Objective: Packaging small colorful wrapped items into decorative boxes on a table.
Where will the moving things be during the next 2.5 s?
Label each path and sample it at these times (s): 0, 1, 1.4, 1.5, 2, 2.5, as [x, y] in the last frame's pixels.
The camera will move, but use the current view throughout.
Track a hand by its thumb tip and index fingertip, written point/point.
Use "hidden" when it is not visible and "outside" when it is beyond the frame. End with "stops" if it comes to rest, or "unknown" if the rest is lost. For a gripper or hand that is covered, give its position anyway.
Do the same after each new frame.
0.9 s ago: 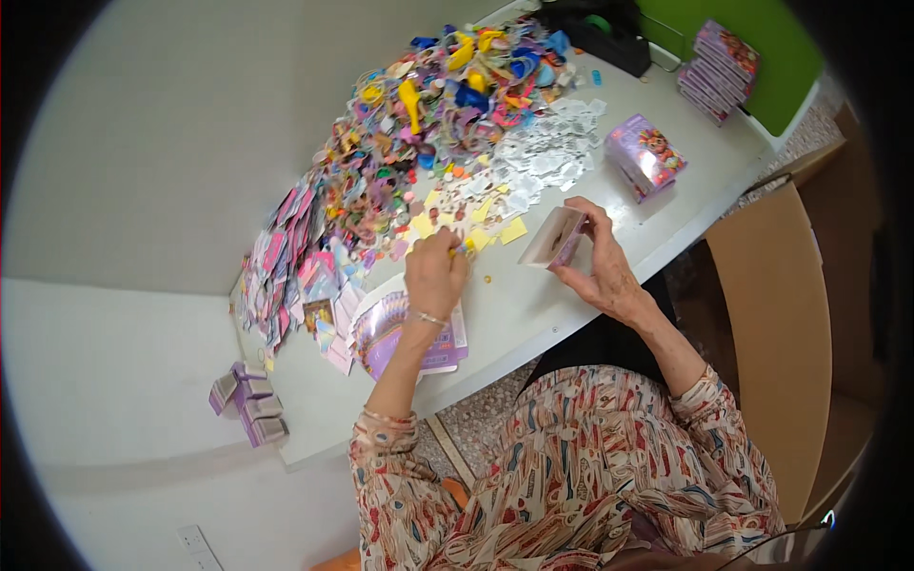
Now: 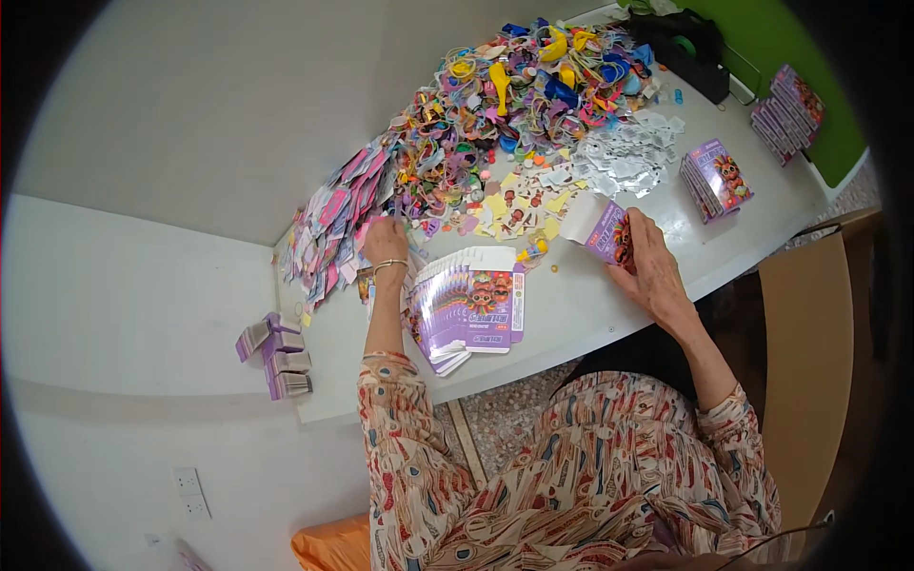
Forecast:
open purple printed box: [607, 233] [603, 246] [611, 243] [612, 241] [631, 237] [607, 246]
small yellow wrapped toy: [534, 253] hidden hidden hidden [535, 243] [538, 216]
left hand: [401, 219]/[394, 223] [576, 222]/[573, 185] [578, 231]/[573, 207] [558, 227]/[553, 206] [537, 254]/[530, 233] [536, 229]/[536, 214]
right hand: [618, 269]/[634, 209] [601, 284]/[628, 230] [607, 278]/[636, 225] [611, 275]/[642, 222] [629, 269]/[660, 217] [618, 285]/[636, 230]

